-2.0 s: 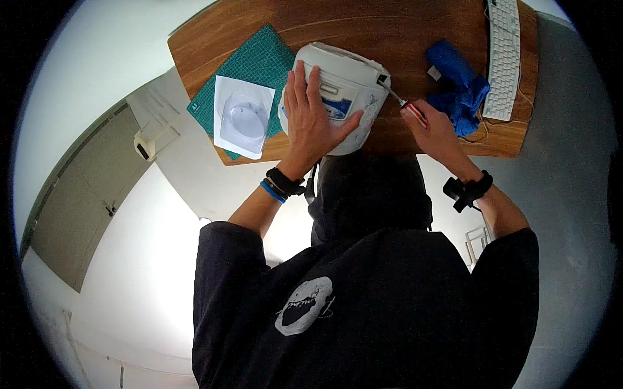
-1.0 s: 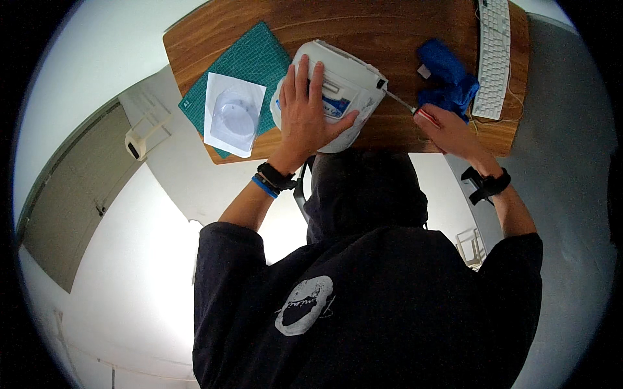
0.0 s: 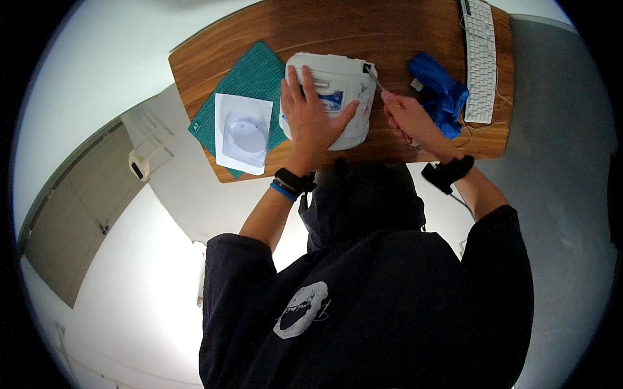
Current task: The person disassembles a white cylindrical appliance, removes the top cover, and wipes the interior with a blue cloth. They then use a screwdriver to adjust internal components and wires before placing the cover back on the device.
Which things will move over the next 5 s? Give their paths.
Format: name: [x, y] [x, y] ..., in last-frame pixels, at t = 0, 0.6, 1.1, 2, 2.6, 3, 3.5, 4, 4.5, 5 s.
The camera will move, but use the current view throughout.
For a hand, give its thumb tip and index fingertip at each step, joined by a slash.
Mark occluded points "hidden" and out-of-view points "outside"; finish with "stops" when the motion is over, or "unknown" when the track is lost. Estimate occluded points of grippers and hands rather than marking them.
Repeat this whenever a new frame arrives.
white rice cooker body: [329, 100] [331, 101] [332, 100] [335, 100] [383, 146] [386, 147] [383, 119] [358, 89] [363, 96] [364, 97]
red-handled screwdriver: [387, 95] [388, 94] [386, 99] [388, 104] [430, 87] [427, 88] [415, 81] [434, 54] [391, 53] [391, 56]
left hand: [355, 104]/[304, 66] [353, 108]/[306, 67] [356, 111]/[308, 67] [358, 112]/[313, 68] [358, 123]/[320, 87] [390, 149]/[374, 103] [377, 142]/[364, 105] [340, 134]/[325, 119] [336, 137]/[329, 119] [342, 123]/[320, 108]
right hand: [382, 93]/[389, 116] [385, 92]/[393, 117] [385, 100]/[387, 122] [384, 107]/[381, 126] [425, 89]/[421, 104] [424, 90]/[415, 98] [404, 92]/[407, 84] [421, 59]/[427, 58] [390, 70]/[393, 62] [404, 71]/[398, 60]

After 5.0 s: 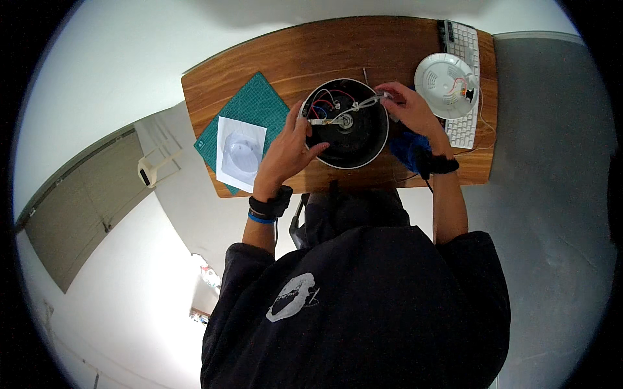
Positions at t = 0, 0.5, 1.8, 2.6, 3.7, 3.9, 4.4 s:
white rice cooker body: [345, 124] [343, 126] [331, 128] [331, 134] [337, 128] [339, 131] [346, 130]
left hand: [325, 147]/[307, 133] [312, 136]/[304, 125] [296, 138]/[297, 123] [298, 156]/[292, 137] [306, 149]/[302, 134] [308, 152]/[301, 134] [346, 157]/[344, 151]
right hand: [382, 100]/[378, 90] [367, 136]/[368, 123] [369, 133]/[368, 124] [363, 147]/[367, 108] [422, 119]/[433, 99] [437, 105]/[446, 94] [447, 100]/[466, 96]

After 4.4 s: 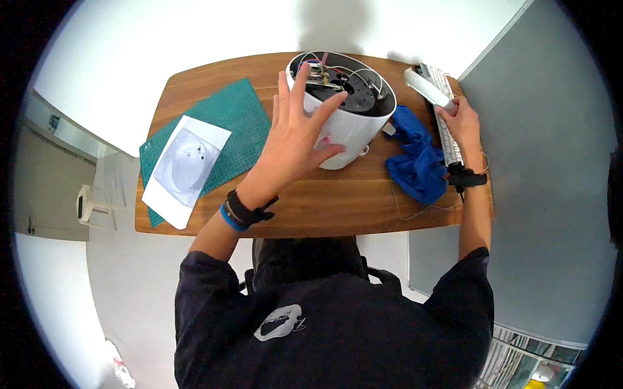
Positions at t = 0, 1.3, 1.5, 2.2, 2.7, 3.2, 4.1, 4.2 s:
white rice cooker body: [341, 110] [339, 89] stops
round white vented cover: [429, 90] [289, 169] [293, 178] [291, 172] [295, 173] stops
blue cloth: [416, 158] [412, 156] [413, 154] [276, 166] [287, 177] [288, 180] [296, 173] [296, 173]
left hand: [338, 145]/[348, 95] [244, 139]/[257, 124] [264, 137]/[278, 132] [267, 149]/[279, 140] [269, 141]/[281, 139] [271, 142]/[285, 139] [257, 144]/[261, 147] [251, 143]/[254, 146]
right hand: [439, 109]/[453, 104] [405, 174]/[413, 137] [410, 176]/[410, 140] [300, 193]/[272, 172] [300, 195]/[275, 184] [307, 199]/[275, 188] [385, 209]/[389, 206] [378, 206]/[382, 202]

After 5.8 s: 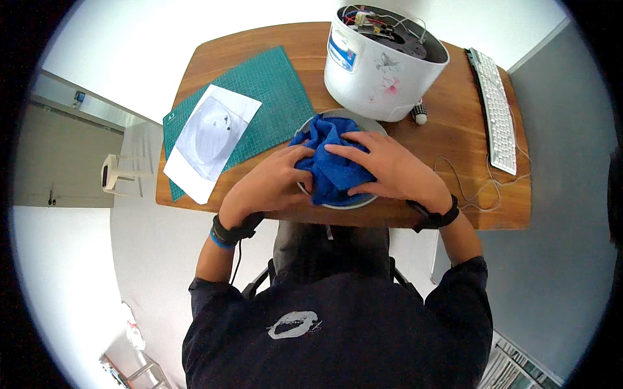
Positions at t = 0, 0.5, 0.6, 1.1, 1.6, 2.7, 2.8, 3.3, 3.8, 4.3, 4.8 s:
round white vented cover: [343, 159] [336, 153] [335, 155] [342, 154] [337, 153] [329, 160] [329, 153] [329, 162] [325, 158] stops
blue cloth: [333, 160] [328, 163] [329, 167] [337, 167] [332, 165] [327, 163] [338, 150] [331, 160] [323, 150] [317, 140] [351, 140]
left hand: [307, 200]/[306, 190] [307, 160]/[314, 125] [305, 159]/[312, 125] [303, 156]/[314, 129] [291, 149]/[301, 137] [288, 157]/[296, 137] [287, 153]/[298, 129] [288, 149]/[304, 121] [287, 147]/[302, 122] [281, 145]/[302, 119] [283, 144]/[301, 117]
right hand: [357, 191]/[330, 149] [359, 183]/[327, 154] [358, 182]/[327, 155] [377, 180]/[338, 148] [374, 180]/[331, 152] [356, 174]/[331, 163] [368, 166]/[342, 150] [352, 168]/[314, 152] [352, 165]/[317, 142] [331, 149]/[318, 141] [376, 154]/[348, 129]

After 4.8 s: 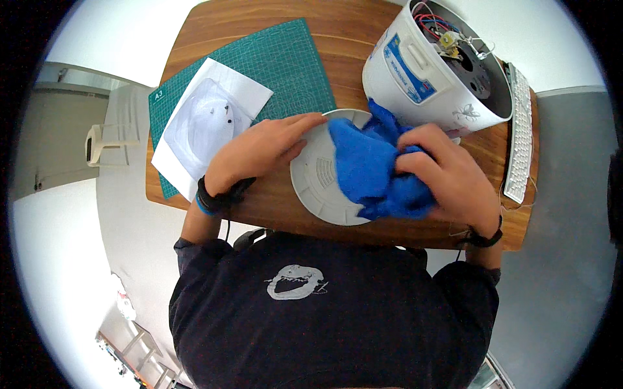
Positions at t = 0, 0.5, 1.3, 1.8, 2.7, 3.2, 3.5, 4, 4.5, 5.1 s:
round white vented cover: [346, 167] [316, 157] [316, 143] [313, 149] [321, 134] [307, 137] [309, 101] [291, 124] [311, 106] [290, 95]
blue cloth: [384, 163] [375, 156] [428, 137] [392, 149] [392, 153] [358, 154] [360, 138] [362, 103] [319, 185] [335, 165]
left hand: [298, 145]/[323, 117] [275, 131]/[301, 92] [279, 148]/[293, 142] [330, 179]/[343, 162] [241, 118]/[259, 115] [281, 112]/[298, 115] [280, 140]/[286, 127] [259, 151]/[271, 129] [261, 137]/[279, 121] [216, 141]/[235, 102]
right hand: [410, 188]/[390, 164] [394, 176]/[373, 146] [441, 143]/[450, 113] [384, 177]/[367, 139] [391, 171]/[387, 141] [348, 163]/[328, 155] [357, 151]/[340, 136] [370, 119]/[372, 71] [318, 194]/[304, 202] [339, 181]/[318, 175]

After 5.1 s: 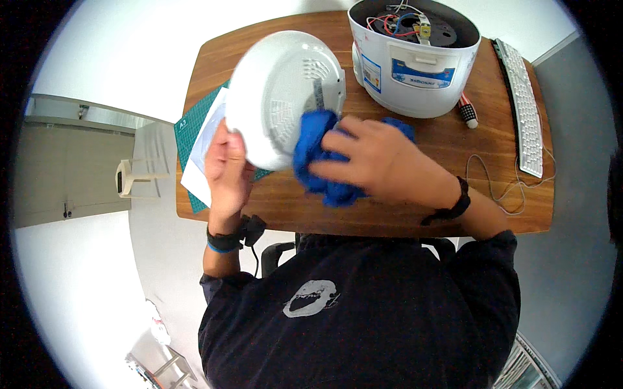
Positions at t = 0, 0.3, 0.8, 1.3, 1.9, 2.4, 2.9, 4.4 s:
white rice cooker body: [413, 55] [413, 55] [413, 55] [413, 55] [413, 55] [413, 55] [413, 55] [423, 64]
round white vented cover: [285, 100] [255, 114] [322, 187] [315, 171] [310, 141] [268, 104] [247, 94] [280, 72]
blue cloth: [336, 158] [366, 114] [337, 170] [330, 161] [323, 166] [358, 143] [418, 151] [496, 126]
left hand: [228, 142]/[242, 113] [174, 151]/[199, 127] [302, 223]/[288, 189] [294, 180]/[280, 115] [267, 154]/[267, 105] [211, 106]/[211, 81] [197, 88]/[199, 71] [370, 111]/[358, 80]
right hand: [344, 173]/[320, 167] [376, 130]/[359, 88] [354, 207]/[320, 192] [345, 195]/[312, 184] [312, 210]/[297, 205] [390, 178]/[365, 158] [421, 164]/[408, 141] [492, 174]/[508, 133]

